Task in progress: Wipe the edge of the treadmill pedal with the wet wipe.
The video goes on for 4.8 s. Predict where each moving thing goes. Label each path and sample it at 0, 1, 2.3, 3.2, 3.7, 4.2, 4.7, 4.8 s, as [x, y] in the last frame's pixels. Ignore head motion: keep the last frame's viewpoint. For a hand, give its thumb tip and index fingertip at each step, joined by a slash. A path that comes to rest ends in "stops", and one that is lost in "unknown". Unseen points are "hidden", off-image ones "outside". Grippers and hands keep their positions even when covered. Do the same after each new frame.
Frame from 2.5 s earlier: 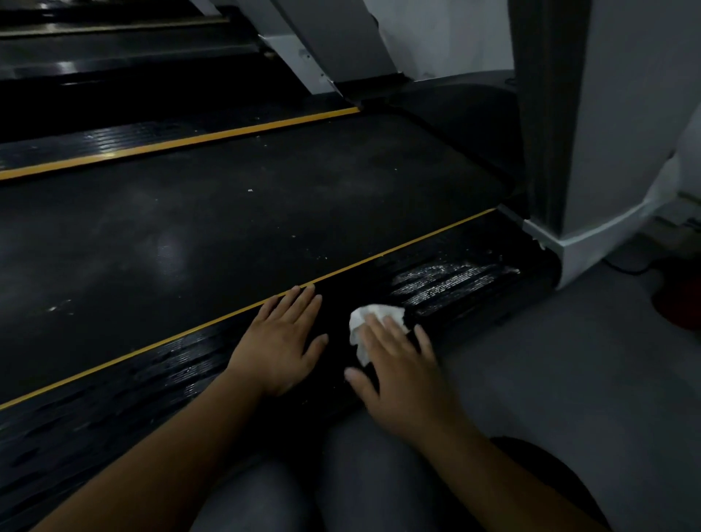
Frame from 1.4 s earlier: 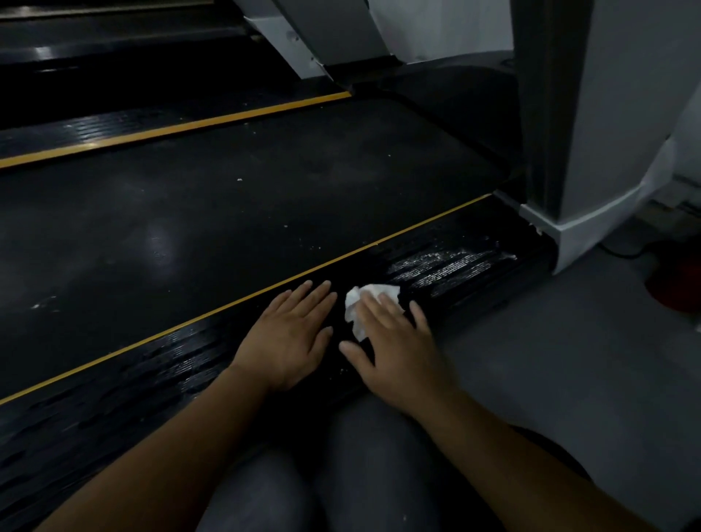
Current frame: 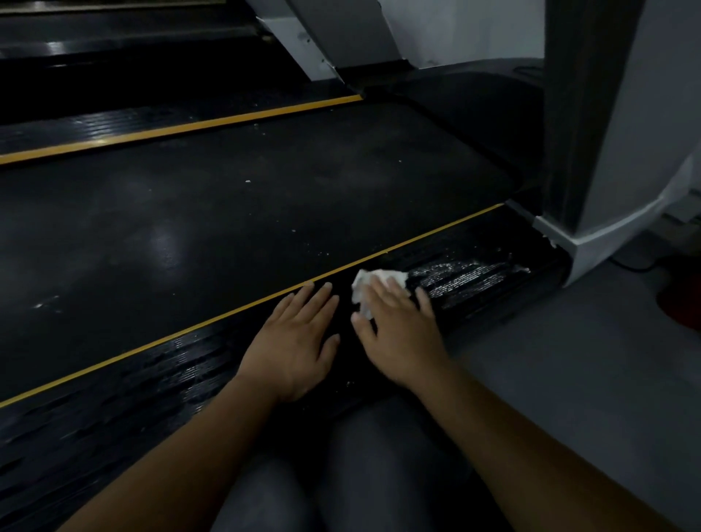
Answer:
white wet wipe: [378, 287] [415, 252] [410, 309] [427, 298] [402, 322] [439, 298] [423, 311] [445, 306]
left hand: [339, 333]/[338, 289] [362, 322]/[362, 276] [363, 325]/[361, 279] [365, 330]/[368, 286] [364, 332]/[366, 287] [387, 320]/[387, 284] [398, 321]/[401, 284] [402, 322]/[403, 284]
right hand: [355, 311]/[364, 279] [396, 267]/[401, 248] [396, 346]/[399, 307] [396, 328]/[408, 291] [381, 367]/[390, 325] [415, 329]/[431, 304] [424, 364]/[416, 319] [449, 352]/[440, 310]

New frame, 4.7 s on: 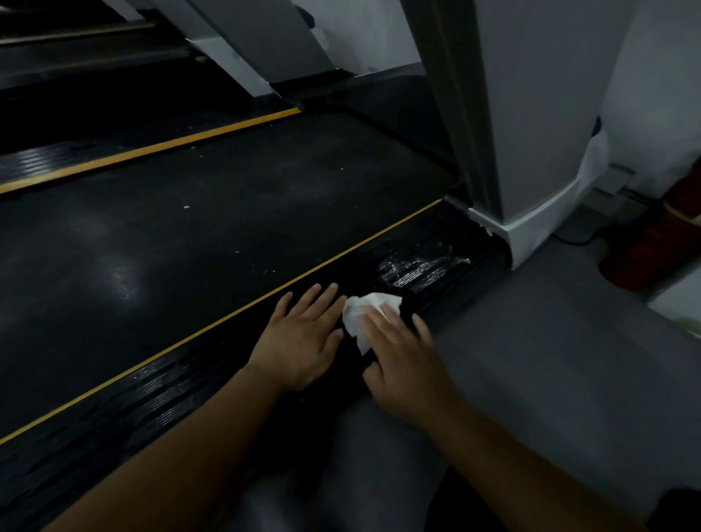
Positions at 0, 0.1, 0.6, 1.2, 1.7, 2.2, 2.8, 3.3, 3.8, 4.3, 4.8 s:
white wet wipe: [369, 315] [390, 306] [394, 285] [398, 289] [380, 266] [374, 285] [375, 247] [361, 259] [382, 236] [362, 265] [361, 255]
left hand: [341, 330]/[346, 291] [344, 331]/[348, 291] [346, 331]/[349, 291] [347, 329]/[349, 289] [348, 317]/[350, 279] [348, 310]/[338, 266] [351, 307]/[341, 264] stops
right hand: [374, 368]/[364, 323] [398, 352]/[387, 311] [386, 319]/[379, 282] [399, 323]/[393, 295] [359, 294]/[360, 268] [373, 322]/[368, 288] [357, 268]/[361, 246] [356, 286]/[354, 259] [374, 255]/[371, 241] [358, 262]/[359, 243] [353, 251]/[361, 226]

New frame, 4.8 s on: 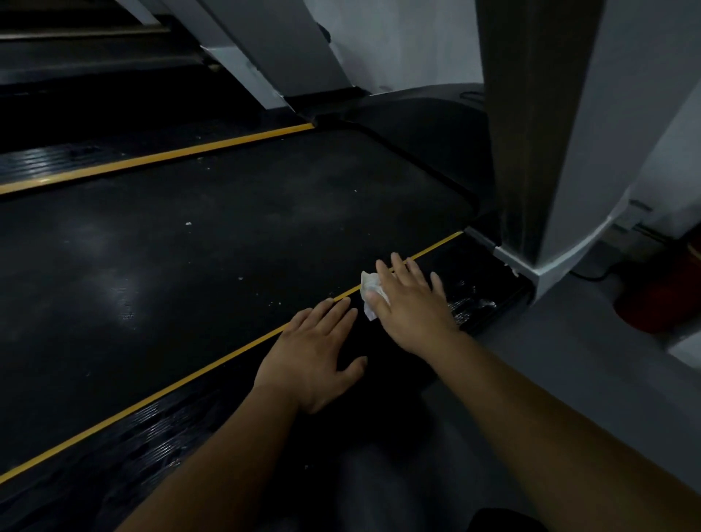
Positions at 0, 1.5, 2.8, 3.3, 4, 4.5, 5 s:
white wet wipe: [378, 293] [395, 344] [439, 330] [445, 331] [449, 318] [482, 297] [445, 305]
left hand: [368, 355]/[357, 301] [366, 358]/[358, 305] [406, 359]/[407, 317] [406, 355]/[406, 312] [416, 339]/[418, 298] [427, 328]/[426, 289] [426, 328]/[426, 289]
right hand: [370, 289]/[378, 261] [386, 380]/[387, 343] [429, 356]/[425, 325] [446, 357]/[438, 325] [447, 343]/[438, 311] [471, 312]/[473, 293] [437, 327]/[433, 299]

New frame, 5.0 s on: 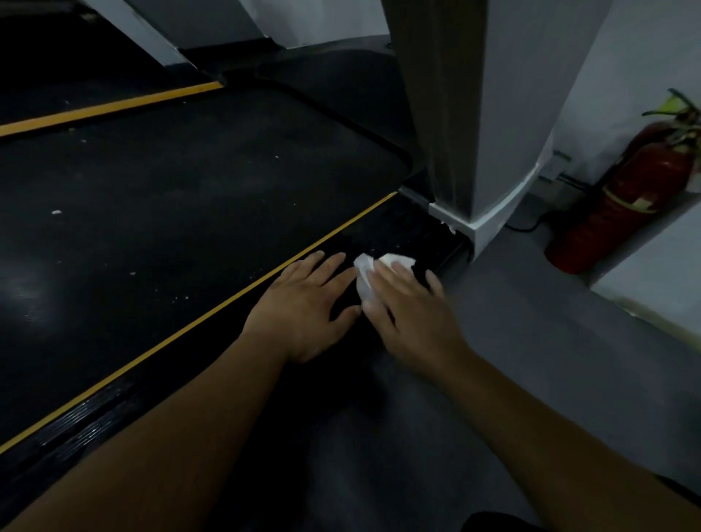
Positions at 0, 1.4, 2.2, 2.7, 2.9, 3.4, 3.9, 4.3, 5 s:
white wet wipe: [380, 274] [394, 268] [382, 255] [395, 234] [373, 249] [381, 228] [359, 237] [381, 241] [403, 259]
left hand: [360, 302]/[358, 258] [368, 305]/[351, 254] [367, 296]/[356, 245] [369, 293]/[358, 244] [366, 291]/[353, 240] stops
right hand: [371, 300]/[368, 269] [382, 289]/[380, 259] [370, 276]/[372, 248] [386, 241]/[387, 222] [371, 269]/[363, 241] [379, 235]/[371, 214] [363, 257]/[348, 230] [385, 256]/[373, 229] [391, 288]/[391, 252]

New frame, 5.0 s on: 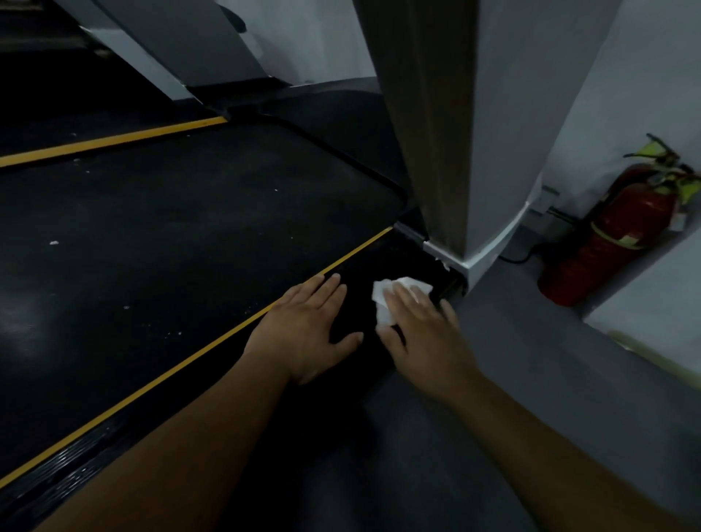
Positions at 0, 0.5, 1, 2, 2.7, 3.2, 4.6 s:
white wet wipe: [398, 297] [395, 255] [373, 249] [409, 287] [405, 304] [337, 336] outside
left hand: [364, 327]/[346, 276] [353, 314]/[344, 270] [353, 313]/[345, 272] [354, 322]/[346, 278] [323, 376]/[325, 319] [265, 433]/[270, 371] outside
right hand: [386, 327]/[386, 289] [382, 269]/[391, 249] [351, 265]/[351, 246] [385, 304]/[392, 274] [381, 325]/[393, 290] [298, 381]/[318, 327] outside

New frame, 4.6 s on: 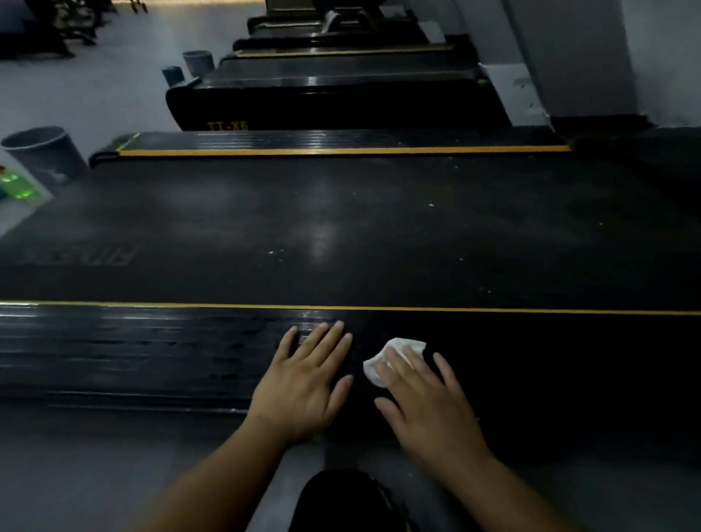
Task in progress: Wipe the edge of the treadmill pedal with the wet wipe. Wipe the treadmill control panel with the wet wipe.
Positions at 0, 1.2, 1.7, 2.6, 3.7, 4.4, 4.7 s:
white wet wipe: [392, 359] outside hidden hidden outside outside outside
left hand: [348, 378]/[343, 341] outside unknown
right hand: [384, 399]/[380, 371] outside unknown

